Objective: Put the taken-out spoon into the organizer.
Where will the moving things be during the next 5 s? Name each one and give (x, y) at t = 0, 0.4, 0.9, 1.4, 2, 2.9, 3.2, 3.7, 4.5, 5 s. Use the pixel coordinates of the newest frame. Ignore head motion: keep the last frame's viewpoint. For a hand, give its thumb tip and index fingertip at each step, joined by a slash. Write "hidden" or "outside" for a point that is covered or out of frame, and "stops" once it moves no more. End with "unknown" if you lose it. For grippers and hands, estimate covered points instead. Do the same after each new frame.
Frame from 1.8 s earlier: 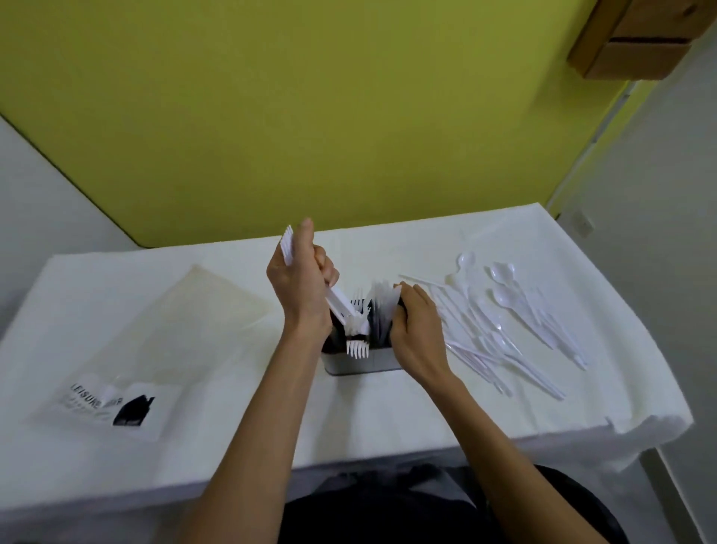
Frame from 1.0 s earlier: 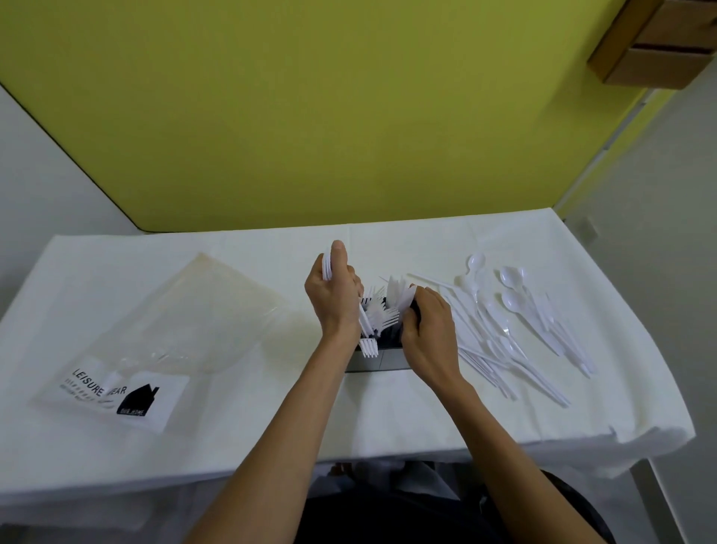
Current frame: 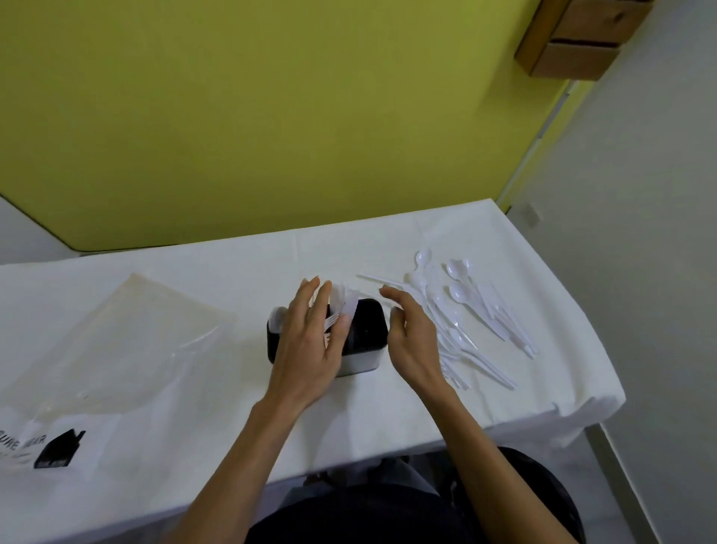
bunch of white plastic spoons: hidden hidden hidden (469, 358) (428, 328) (443, 328) (428, 319) (422, 327) (414, 320) (413, 325)
left hand: (340, 314)/(328, 284) (390, 292)/(400, 279) (460, 335)/(468, 331) (463, 333)/(454, 337) (445, 301)/(446, 312) (467, 287)/(457, 297) (431, 293)/(437, 291) (431, 303)/(427, 298) (417, 287)/(420, 291) (418, 278)/(411, 293)
right hand: (401, 312)/(384, 292) (472, 352)/(462, 330) (500, 363)/(496, 351) (496, 351)/(501, 352) (491, 356)/(498, 357) (479, 336)/(487, 335) (479, 317)/(484, 334) (470, 336)/(484, 342) (443, 312)/(449, 323) (453, 308)/(457, 310)

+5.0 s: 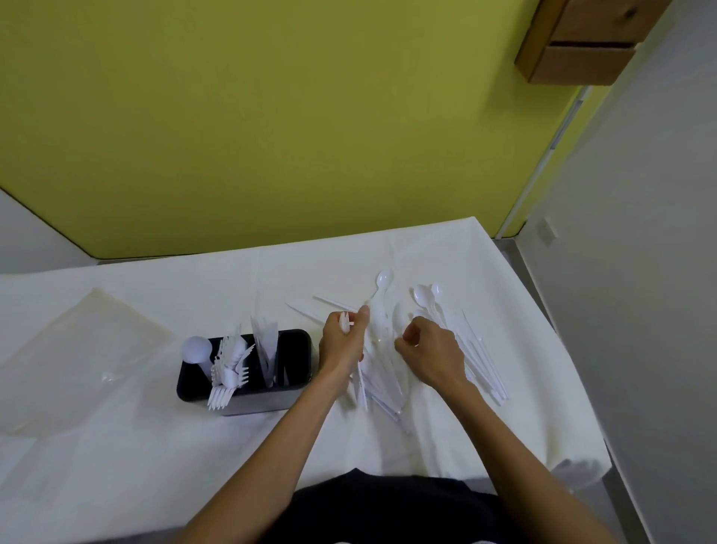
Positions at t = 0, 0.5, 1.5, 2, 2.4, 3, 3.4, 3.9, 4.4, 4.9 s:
bunch of white plastic spoons: (354, 359) (351, 362) (358, 354) (361, 350) (374, 319) (119, 324) (173, 353) (186, 355) (198, 358) (198, 358)
bunch of white plastic knives: hidden hidden hidden hidden hidden hidden hidden hidden (375, 379) (390, 365)
left hand: (363, 307)/(358, 322) (346, 314)/(353, 332) (343, 313)/(349, 317) (372, 296)/(365, 309) (363, 268)/(362, 282) (71, 260)/(83, 277) (179, 325)/(181, 331) (206, 325)/(182, 306) (358, 336)/(366, 307) (352, 382)/(360, 347)
right hand: (403, 341)/(408, 343) (399, 335)/(405, 350) (392, 354)/(405, 365) (390, 345)/(389, 356) (418, 327)/(397, 335) (307, 329)/(303, 316) (288, 347)/(279, 362) (327, 339)/(327, 324) (377, 379)/(384, 365) (411, 367)/(409, 350)

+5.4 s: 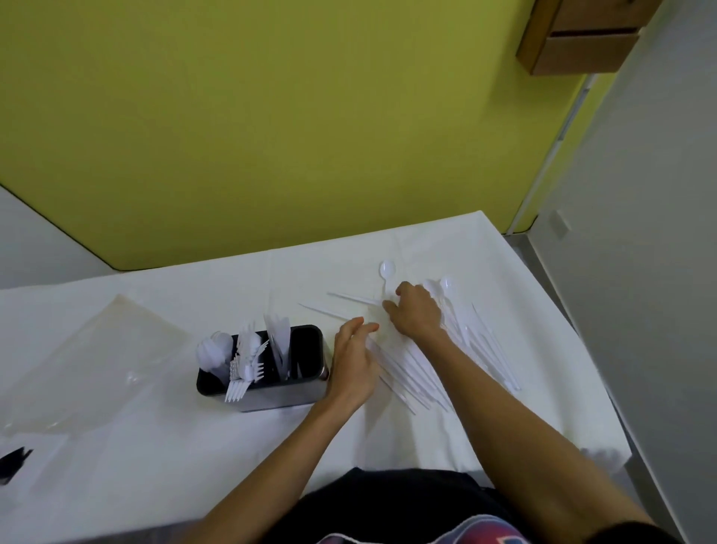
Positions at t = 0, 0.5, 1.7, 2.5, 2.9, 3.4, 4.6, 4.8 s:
bunch of white plastic spoons: hidden (383, 290) (378, 360) (389, 357) (393, 357) (386, 348) (394, 345) (392, 343)
left hand: (358, 352)/(373, 324) (354, 321)/(363, 297) (390, 324)/(390, 325) (395, 321)/(390, 310) (389, 321)/(395, 318) (400, 294)/(394, 304) (410, 295)/(408, 305) (385, 301)/(388, 305)
right hand: (387, 300)/(398, 297) (389, 309)/(396, 308) (457, 362)/(458, 353) (443, 362)/(445, 366) (447, 333)/(449, 324) (414, 357)/(415, 364) (412, 370)/(412, 378) (439, 324)/(440, 325)

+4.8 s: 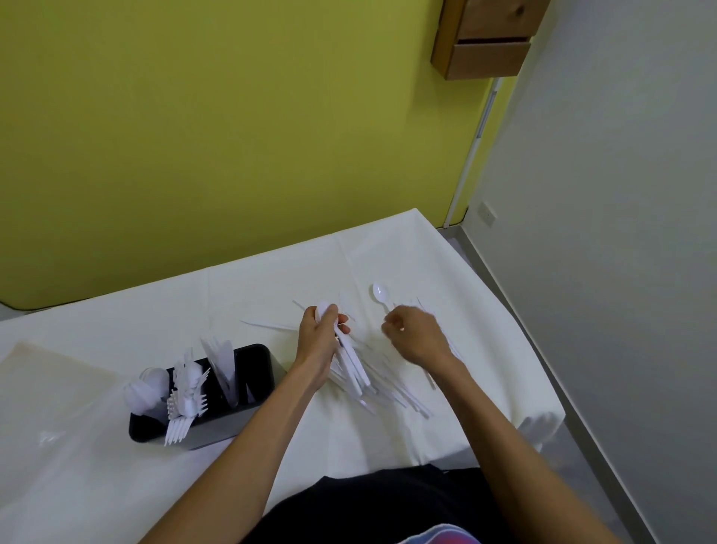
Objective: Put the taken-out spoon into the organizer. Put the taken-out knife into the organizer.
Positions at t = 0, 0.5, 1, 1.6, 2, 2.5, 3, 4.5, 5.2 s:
bunch of white plastic spoons: (344, 349) (331, 357) (338, 349) (335, 323) (73, 351) (105, 410) hidden (139, 412) (139, 412)
bunch of white plastic knives: (381, 379) (381, 379) (381, 379) (381, 379) (381, 379) (381, 379) (381, 379) (327, 380) (332, 340)
left hand: (332, 308)/(336, 312) (324, 302)/(328, 320) (319, 330)/(321, 320) (293, 265)/(313, 286) (16, 261)/(42, 299) (90, 381)/(113, 371) (160, 361)/(115, 336) (311, 343)/(312, 349) (322, 304)/(325, 316)
right hand: (387, 324)/(389, 324) (376, 345)/(380, 351) (394, 356)/(416, 331) (385, 306)/(356, 312) (256, 347)/(250, 330) (257, 370)/(245, 352) (290, 349)/(289, 347) (372, 375)/(378, 381) (344, 361)/(363, 367)

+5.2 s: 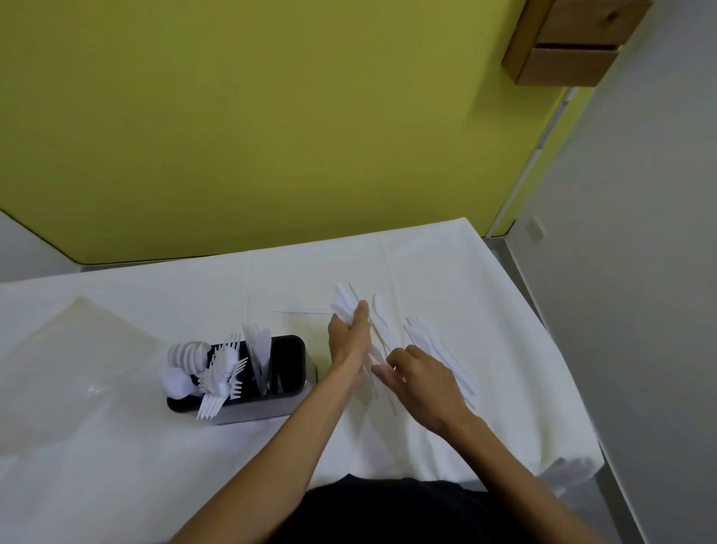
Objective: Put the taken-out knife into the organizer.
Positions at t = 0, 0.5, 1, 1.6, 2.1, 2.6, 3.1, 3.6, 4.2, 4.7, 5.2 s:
bunch of white plastic knives: (365, 342) (363, 315) (359, 299) (388, 290) (390, 299) (260, 321) (232, 325) (232, 336) (252, 343) hidden hidden
bunch of white plastic knives: hidden hidden hidden (397, 380) (397, 380) (397, 380) (397, 380) (397, 380) (397, 380) (397, 380) (384, 361)
left hand: (360, 304)/(361, 316) (337, 259)/(344, 282) (374, 269)/(379, 296) (404, 304)/(393, 310) (408, 305)/(390, 310) (289, 305)/(275, 330) (254, 306)/(249, 328) (258, 315)/(226, 306) (222, 321)/(241, 321) (244, 332)/(246, 288) (281, 335)/(258, 289)
right hand: (376, 366)/(394, 374) (459, 333)/(422, 340) (430, 307)/(393, 312) (450, 216)/(444, 198) (421, 232)/(397, 223) (357, 254)/(332, 248) (332, 311)/(306, 318) (324, 310)/(300, 320) (327, 309)/(301, 323) (295, 356)/(278, 329) (336, 315)/(328, 304)

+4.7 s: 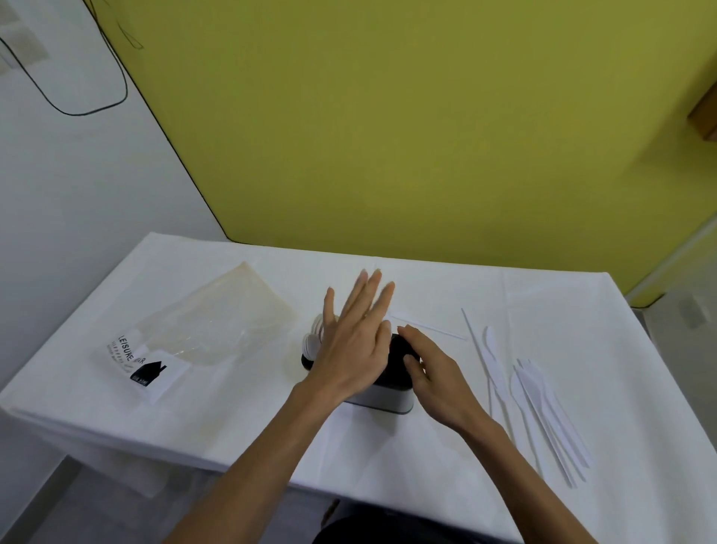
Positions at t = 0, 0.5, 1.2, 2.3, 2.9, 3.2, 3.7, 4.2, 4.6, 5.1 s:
bunch of white plastic knives: (497, 379) (495, 370) (492, 360) (481, 345) (456, 373) (454, 370) (457, 371) (462, 372) (492, 397) (476, 393)
left hand: (383, 319)/(388, 284) (415, 330)/(396, 288) (477, 327)/(449, 323) (482, 351)/(474, 365) (472, 339)/(461, 356) (447, 340)/(446, 353) (465, 336)/(458, 362) (460, 347)/(461, 358) (522, 370)/(497, 386) (475, 368)/(467, 375)
right hand: (411, 357)/(400, 328) (452, 332)/(444, 320) (484, 369)/(483, 374) (490, 377)/(503, 376) (474, 395)/(480, 403) (497, 356)/(474, 332) (482, 350)/(495, 359) (527, 432)/(547, 432) (510, 412)/(526, 436) (530, 437)/(538, 454)

